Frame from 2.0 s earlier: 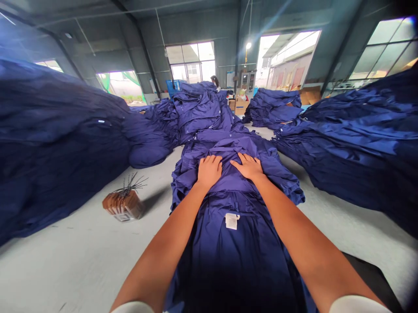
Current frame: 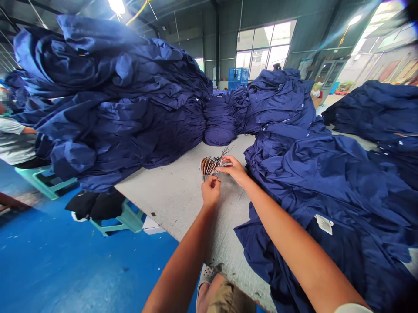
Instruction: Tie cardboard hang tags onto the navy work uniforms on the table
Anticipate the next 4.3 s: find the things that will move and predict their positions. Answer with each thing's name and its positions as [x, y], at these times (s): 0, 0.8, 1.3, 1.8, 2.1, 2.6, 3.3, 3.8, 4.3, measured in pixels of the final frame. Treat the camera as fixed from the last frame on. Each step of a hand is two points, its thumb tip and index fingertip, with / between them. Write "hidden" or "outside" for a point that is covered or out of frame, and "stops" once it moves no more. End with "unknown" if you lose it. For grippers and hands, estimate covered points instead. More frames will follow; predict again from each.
cardboard hang tag with string: [223, 163] [256, 159] [344, 219] [344, 223] [335, 228] [334, 231] [341, 229] [343, 227] [332, 226]
left hand: [220, 180]/[219, 185] [222, 178]/[219, 186] [296, 199]/[287, 207] [331, 218]/[320, 207] [325, 226]/[324, 194] [327, 229]/[326, 201] [332, 216]/[323, 201] [333, 214]/[323, 202] [328, 217]/[324, 200]
right hand: [217, 169]/[221, 160] [268, 151]/[259, 146] [370, 209]/[332, 192] [359, 204]/[328, 200] [343, 209]/[322, 207] [334, 215]/[332, 209] [349, 226]/[327, 216] [356, 221]/[330, 219] [334, 234]/[325, 212]

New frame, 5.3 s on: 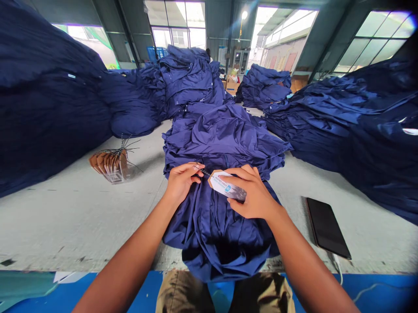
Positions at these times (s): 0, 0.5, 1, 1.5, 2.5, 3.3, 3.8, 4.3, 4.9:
cardboard hang tag with string: [227, 186] [230, 201] [231, 204] [231, 202] [237, 197] stops
navy work uniform: [222, 228] [222, 228] [222, 228] [222, 228] [219, 216] [220, 220] stops
left hand: [200, 169]/[200, 170] [217, 187]/[218, 188] [223, 192]/[224, 193] [214, 189]/[222, 186] [222, 163]/[219, 165] [223, 168]/[221, 169] [224, 167]/[222, 168] [226, 167]/[223, 167] [222, 163]/[219, 164]
right hand: [232, 198]/[218, 179] [225, 181]/[221, 180] [219, 186]/[217, 185] [225, 182]/[224, 182] [232, 168]/[233, 167] [228, 174]/[230, 170] [227, 171]/[230, 170] [227, 171]/[227, 170] [225, 173]/[225, 177]

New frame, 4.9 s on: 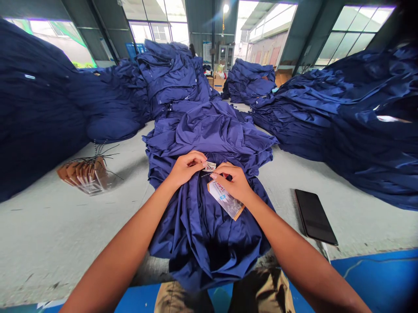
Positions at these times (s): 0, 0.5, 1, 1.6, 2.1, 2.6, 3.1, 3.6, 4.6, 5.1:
cardboard hang tag with string: [226, 199] [226, 200] [225, 199] [225, 199] [225, 200] [214, 181] [223, 201] [225, 201] [224, 202] [222, 194]
left hand: [208, 165]/[206, 166] [207, 166]/[206, 166] [208, 167]/[206, 167] [209, 167]/[209, 167] [205, 162]/[203, 164] [193, 154]/[190, 155] [204, 159]/[201, 160] [216, 172]/[220, 172] [217, 172]/[219, 174] [221, 171]/[218, 174]
right hand: [212, 175]/[212, 180] [213, 174]/[211, 177] [215, 170]/[213, 171] [214, 173]/[211, 176] [213, 174]/[212, 173] [207, 188]/[213, 172] [211, 191]/[218, 176] [219, 167]/[220, 171] [225, 164]/[225, 169] [231, 161]/[231, 166]

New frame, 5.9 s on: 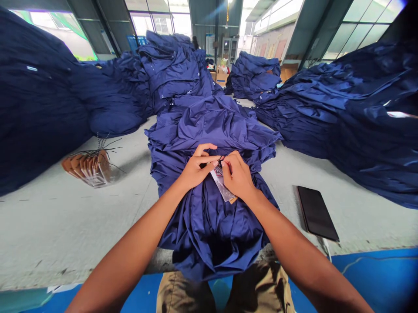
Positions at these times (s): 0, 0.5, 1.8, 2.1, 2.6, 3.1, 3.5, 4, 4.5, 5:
left hand: [219, 163]/[223, 158] [221, 165]/[222, 167] [221, 165]/[220, 168] stops

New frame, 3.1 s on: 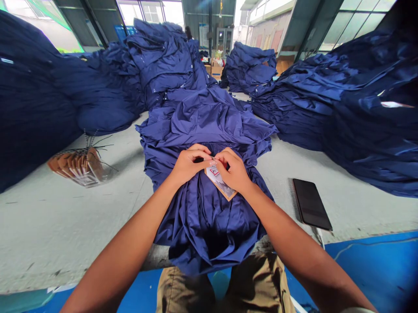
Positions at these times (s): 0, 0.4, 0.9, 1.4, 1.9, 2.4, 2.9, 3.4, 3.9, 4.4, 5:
left hand: [215, 163]/[213, 161] [215, 162]/[214, 163] [215, 161]/[214, 163] [215, 161]/[214, 163] [215, 161]/[213, 163] [216, 162]/[213, 164] [214, 165]/[215, 165] [214, 164]/[213, 167] [211, 162]/[209, 167] [213, 161]/[205, 168] [216, 160]/[201, 168]

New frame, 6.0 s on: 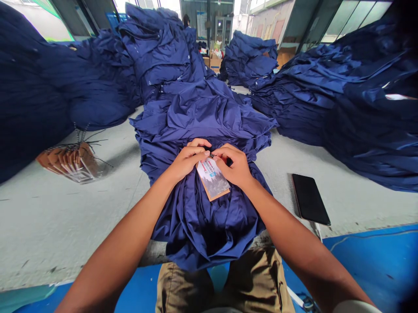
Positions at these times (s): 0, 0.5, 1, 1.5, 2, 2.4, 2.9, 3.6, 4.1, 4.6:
left hand: [211, 153]/[203, 165] [211, 152]/[203, 165] [212, 152]/[205, 166] [211, 151]/[204, 164] [210, 154]/[202, 167] [211, 152]/[203, 165] [210, 152]/[202, 164] [213, 155]/[205, 166] [208, 152]/[207, 157] [205, 263]/[184, 241]
right hand: [217, 158]/[212, 158] [212, 162]/[209, 164] [212, 162]/[211, 166] [213, 159]/[214, 165] [216, 162]/[217, 167] [219, 161]/[218, 164] [214, 161]/[210, 159] [211, 159]/[214, 166] [219, 160]/[220, 170] [220, 194]/[238, 196]

